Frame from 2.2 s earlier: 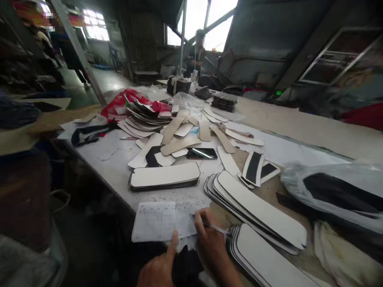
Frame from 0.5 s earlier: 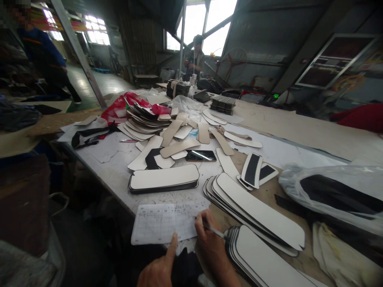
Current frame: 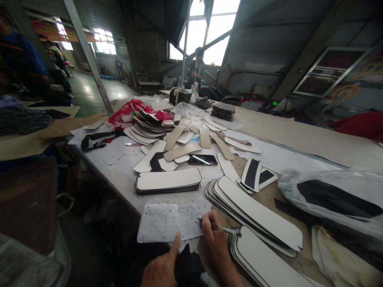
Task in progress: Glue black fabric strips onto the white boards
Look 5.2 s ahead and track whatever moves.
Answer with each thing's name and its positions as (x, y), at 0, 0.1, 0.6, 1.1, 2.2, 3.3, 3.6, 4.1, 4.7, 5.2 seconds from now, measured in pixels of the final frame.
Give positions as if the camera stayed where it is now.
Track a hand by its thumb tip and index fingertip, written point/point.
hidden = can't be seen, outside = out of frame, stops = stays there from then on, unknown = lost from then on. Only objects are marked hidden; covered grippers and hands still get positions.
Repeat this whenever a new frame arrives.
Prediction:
pen: (213, 227) (213, 227) (212, 226) (203, 229) (203, 231) (203, 232) (203, 232) (204, 235) (208, 229) (204, 225)
bunch of black fabric strips: (188, 262) (186, 262) (167, 252) (168, 250) (162, 255) (160, 258) (160, 259) (160, 258) (156, 245) (144, 224)
left hand: (173, 270)/(177, 235) (173, 269)/(177, 233) (153, 255)/(163, 228) (150, 257)/(163, 227) (154, 255)/(162, 231) (154, 257)/(162, 232) (155, 258)/(162, 232) (155, 258)/(162, 232) (152, 251)/(153, 228) (147, 226)/(143, 223)

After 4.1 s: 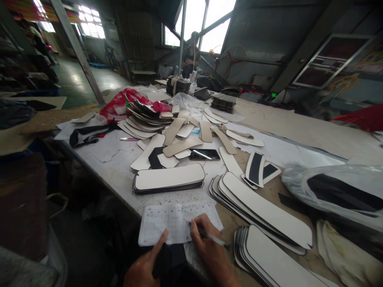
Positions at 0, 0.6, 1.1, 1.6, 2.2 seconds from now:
open paper notebook: (178, 222) (176, 221) (177, 225) (178, 229) (152, 174)
pen: (209, 236) (213, 229) (209, 224) (214, 229) (190, 170)
bunch of black fabric strips: (163, 260) (159, 247) (144, 226) (135, 227) (100, 179)
left hand: (158, 260)/(164, 232) (154, 255)/(154, 229) (148, 228)/(143, 224) (144, 231)/(144, 229) (114, 181)/(110, 177)
right hand: (193, 224)/(194, 231) (212, 216)/(207, 204) (208, 214)/(209, 209) (207, 214)/(212, 213) (184, 160)/(185, 161)

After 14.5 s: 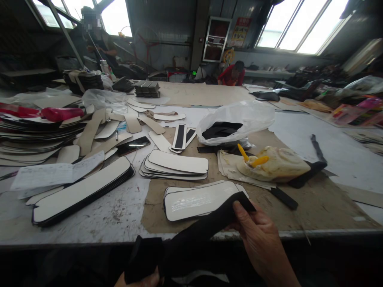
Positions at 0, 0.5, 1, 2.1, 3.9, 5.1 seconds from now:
bunch of black fabric strips: hidden hidden (149, 224) (153, 202) (155, 199) hidden
single black fabric strip: (206, 226) (198, 222) (189, 218) (190, 209) (198, 204) (188, 198)
white rounded board: (202, 200) (202, 200) (202, 200) (202, 200) (199, 202) (189, 197)
right hand: (234, 205)/(230, 203) (178, 270)/(170, 270) (192, 216)/(193, 224) (211, 198)/(215, 202) (237, 191)/(238, 194) (222, 176)/(219, 183)

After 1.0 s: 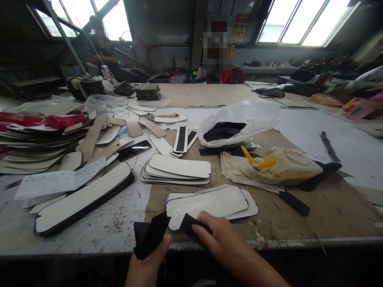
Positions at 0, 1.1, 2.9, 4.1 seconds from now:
bunch of black fabric strips: (150, 235) (155, 210) (156, 207) hidden
single black fabric strip: (193, 227) (193, 217) (201, 210) (191, 205)
white rounded board: (206, 205) (206, 205) (203, 210) (191, 205)
left hand: (172, 235)/(168, 244) (169, 212)/(164, 215) (171, 213)/(167, 216) unknown
right hand: (194, 227)/(196, 235) (215, 206)/(219, 210) (243, 197)/(244, 200) (225, 182)/(222, 190)

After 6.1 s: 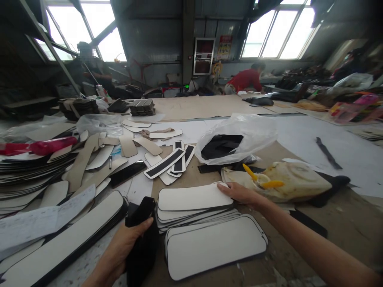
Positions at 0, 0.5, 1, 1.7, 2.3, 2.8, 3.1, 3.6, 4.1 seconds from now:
bunch of black fabric strips: (141, 225) (148, 239) (156, 253) (155, 261) (156, 263) (142, 271) outside outside outside
yellow-handled glue brush: (271, 184) (274, 183) (273, 178) (244, 249) (271, 246) (324, 282) (201, 284) outside outside
right hand: (217, 183)/(221, 193) (280, 190)/(285, 196) (266, 183)/(264, 184) (239, 248)/(240, 244) (260, 241)/(262, 240) (296, 274)/(288, 267) outside outside outside

